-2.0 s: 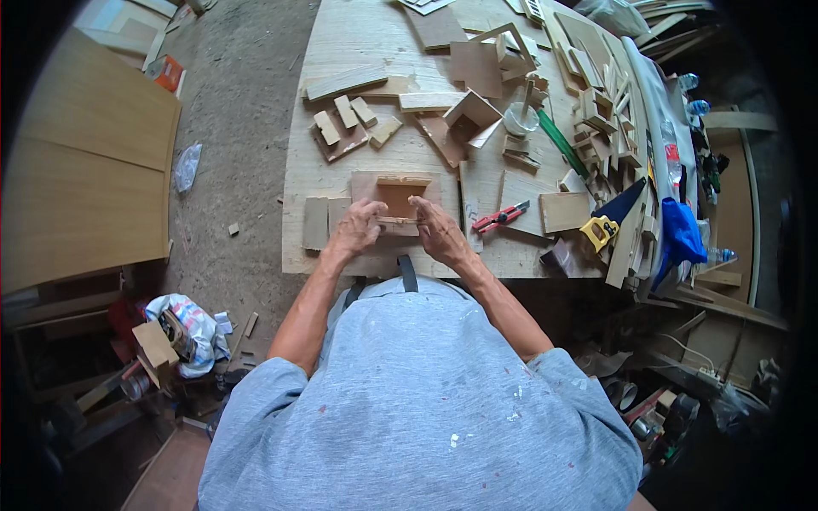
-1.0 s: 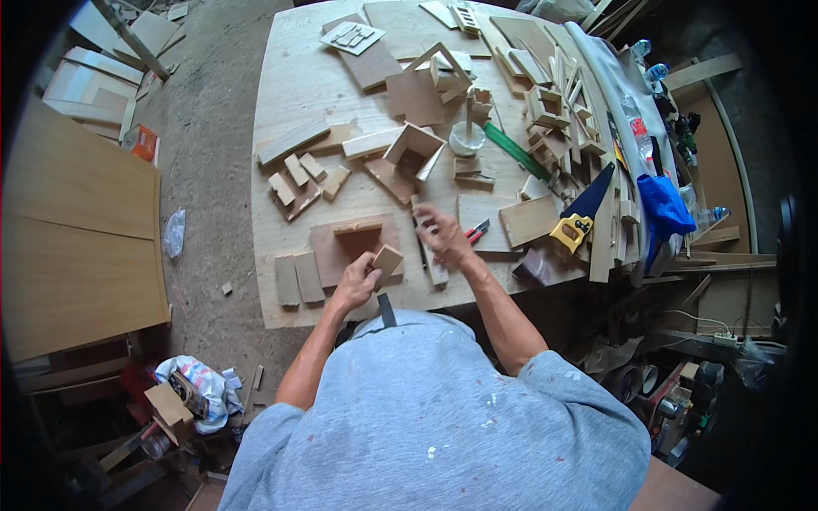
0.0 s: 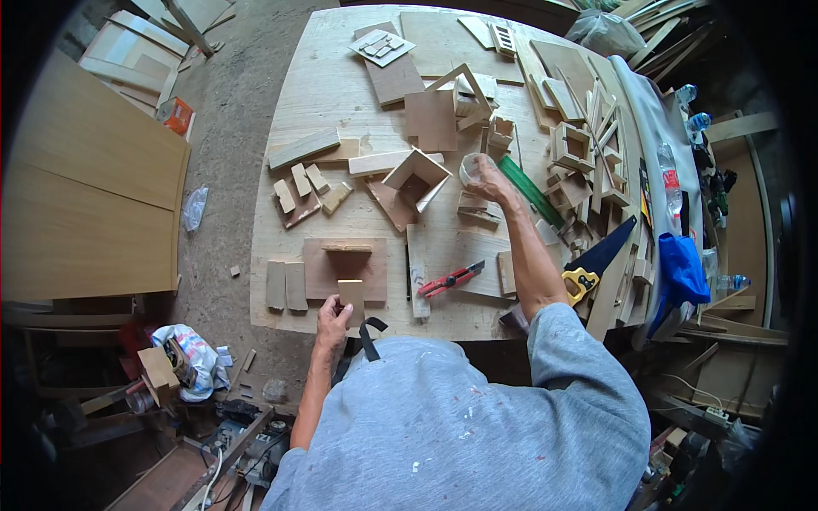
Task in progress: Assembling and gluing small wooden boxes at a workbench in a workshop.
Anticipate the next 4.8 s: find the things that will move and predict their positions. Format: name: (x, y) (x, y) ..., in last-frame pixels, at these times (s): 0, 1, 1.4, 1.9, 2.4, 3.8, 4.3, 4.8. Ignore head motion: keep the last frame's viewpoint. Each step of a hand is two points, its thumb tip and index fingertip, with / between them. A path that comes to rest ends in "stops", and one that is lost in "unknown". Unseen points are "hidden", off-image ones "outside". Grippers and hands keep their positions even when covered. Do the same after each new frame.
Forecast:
small thick plywood block: (351, 301) (336, 301) (340, 307) (342, 281) (351, 286) stops
left hand: (351, 305)/(351, 298) (331, 297)/(344, 291) (335, 304)/(346, 295) (351, 286)/(352, 283) stops
right hand: (473, 180)/(475, 161) (485, 175)/(484, 159) (481, 177)/(476, 166) (467, 216)/(462, 192) (365, 298)/(364, 260) (381, 311)/(355, 280) (383, 291)/(372, 254) (369, 313)/(360, 272)

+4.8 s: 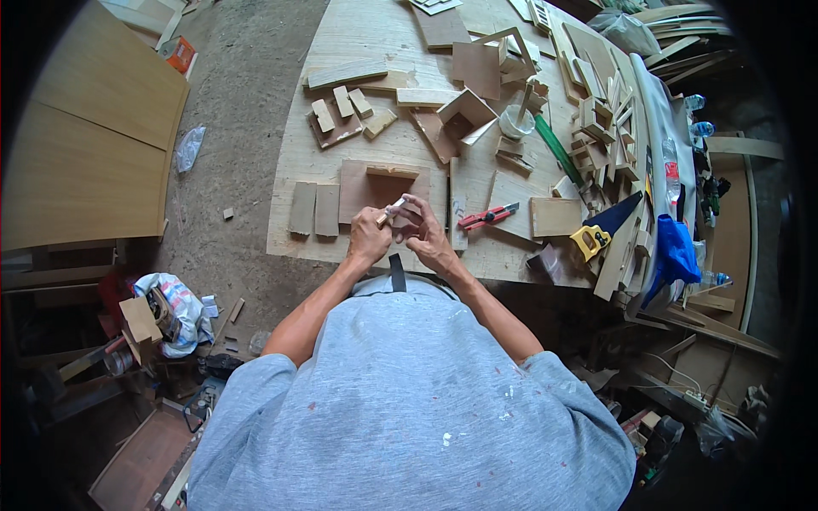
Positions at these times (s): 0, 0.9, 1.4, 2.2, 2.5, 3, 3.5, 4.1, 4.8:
small thick plywood block: (391, 212) (391, 212) (390, 210) (392, 212) (393, 212) (393, 211) (384, 216) (381, 220) (375, 223)
left hand: (390, 220)/(392, 213) (394, 217)/(393, 216) (392, 218)/(388, 214) (394, 217)/(393, 213) (394, 215)/(394, 211) (389, 216)/(386, 216) (387, 223)/(387, 228) (377, 223)/(378, 225) (369, 222)/(369, 229)
right hand: (409, 242)/(404, 198) (409, 246)/(399, 198) (420, 224)/(422, 187) (407, 243)/(400, 195) (415, 227)/(412, 179) (414, 230)/(415, 180) (396, 241)/(397, 188) (491, 160)/(512, 133) (518, 130)/(518, 102)

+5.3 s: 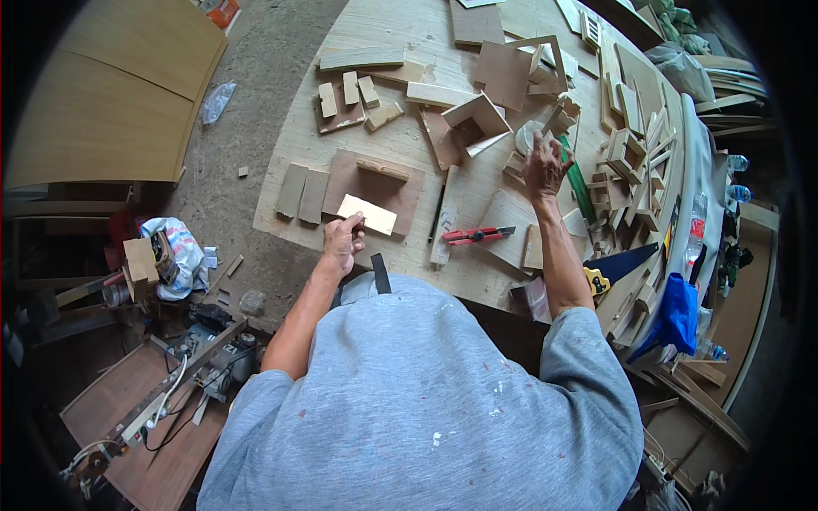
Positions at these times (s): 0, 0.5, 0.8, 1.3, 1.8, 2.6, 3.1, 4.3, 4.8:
left hand: (361, 212)/(360, 220) (364, 209)/(347, 203) (367, 201)/(351, 194) (365, 205)/(355, 189) (347, 205)/(357, 197) stops
right hand: (533, 155)/(536, 136) (531, 158)/(541, 149) (470, 204)/(483, 186) (397, 224)/(399, 192) (406, 226)/(405, 198) (404, 226)/(402, 198) (405, 227)/(404, 199) (410, 226)/(407, 198) (412, 223)/(409, 197)

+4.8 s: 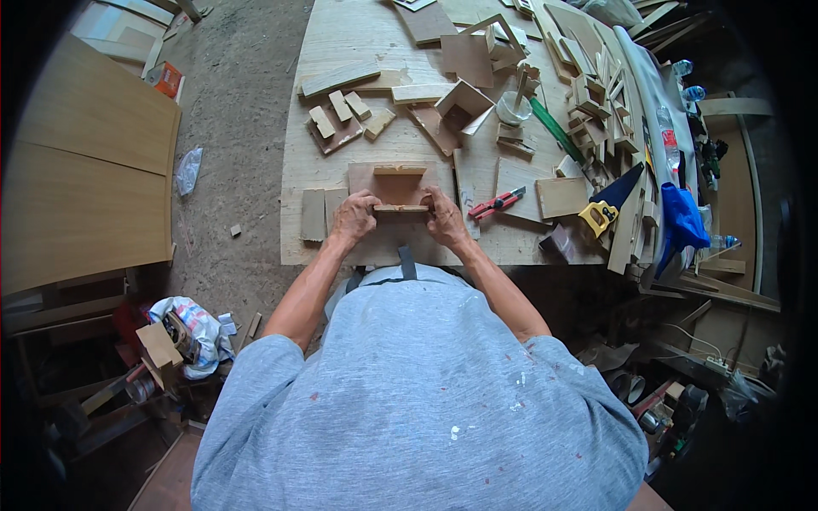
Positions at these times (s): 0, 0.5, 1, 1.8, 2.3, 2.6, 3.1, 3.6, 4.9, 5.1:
thin gray-brown plywood panel: (335, 206) (336, 205) (341, 194) (366, 188) (371, 189) (372, 191) stops
left hand: (369, 215)/(378, 206) (355, 229)/(350, 193) (347, 229)/(339, 169) (367, 218)/(366, 169) (365, 219)/(367, 159) (366, 219)/(368, 161) (365, 219)/(367, 161) (367, 220)/(368, 163) (382, 162)/(380, 157) (386, 164)/(383, 163)
right hand: (433, 214)/(425, 190) (448, 219)/(454, 186) (464, 218)/(474, 189) (468, 217)/(472, 190) (441, 187)/(445, 161) (407, 182)/(398, 166) (408, 177)/(397, 170) (409, 179)/(397, 170) (413, 170)/(402, 165) (413, 169)/(403, 167)

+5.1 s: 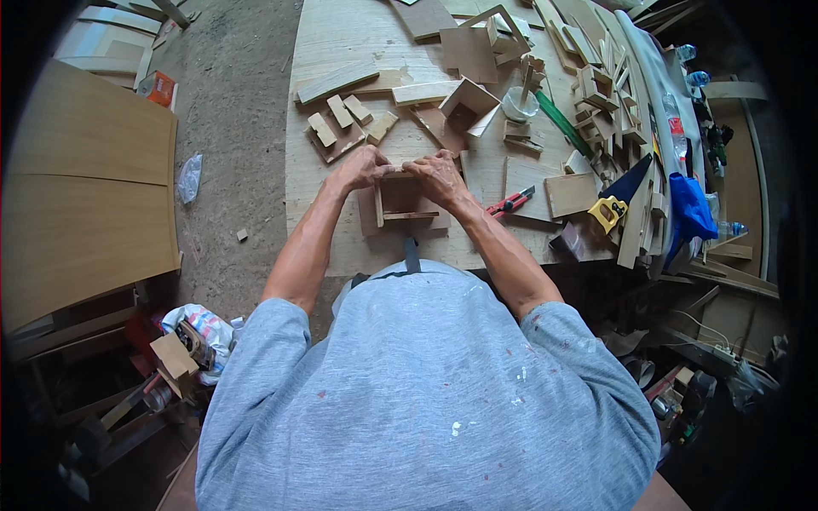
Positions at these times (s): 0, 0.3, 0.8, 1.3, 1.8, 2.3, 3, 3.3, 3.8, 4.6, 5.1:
thin gray-brown plywood panel: (378, 203) (378, 203) (378, 203) (379, 201) (379, 202) (379, 202) (379, 202) (377, 199) (373, 199) (348, 213) (344, 209)
left hand: (392, 169)/(388, 167) (392, 170)/(389, 168) (392, 172)/(391, 169) (393, 171)/(391, 168) (393, 173)/(390, 170) (393, 173)/(390, 169) (394, 173)/(387, 170) (385, 156)/(381, 156) (376, 194)/(356, 186) (343, 212)/(340, 216) (335, 211)/(336, 206)
right hand: (419, 173)/(408, 171) (420, 175)/(409, 170) (430, 177)/(424, 170) (414, 226)/(403, 207) (417, 228)/(406, 216) (416, 227)/(407, 219) (418, 228)/(404, 211) (417, 235)/(405, 206) (501, 158)/(504, 141) (513, 109)/(511, 97) (516, 111)/(517, 98)

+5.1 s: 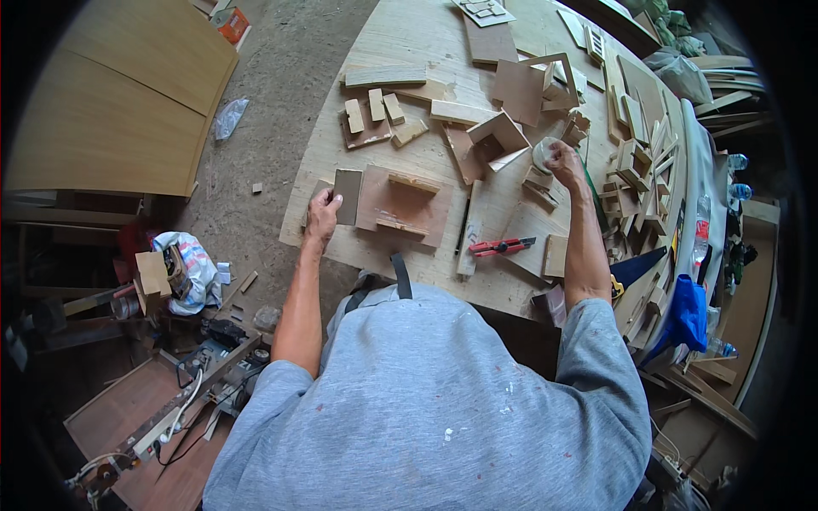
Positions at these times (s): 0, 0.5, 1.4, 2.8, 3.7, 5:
thin gray-brown plywood panel: (346, 197) (340, 211) (353, 227) (345, 224) (350, 222) (338, 205)
wooden glue stick: (566, 133) (549, 136) (549, 136) (564, 136) (564, 147) (547, 150)
left hand: (339, 195)/(342, 192) (343, 202)/(350, 205) (353, 217)/(360, 214) (341, 221)/(335, 219) (343, 218)/(343, 214) (337, 193)/(342, 191)
right hand: (545, 159)/(550, 148) (423, 201)/(425, 169) (405, 235)/(376, 206) (539, 154)/(545, 159) (545, 150)/(556, 149) (408, 225)/(378, 195)

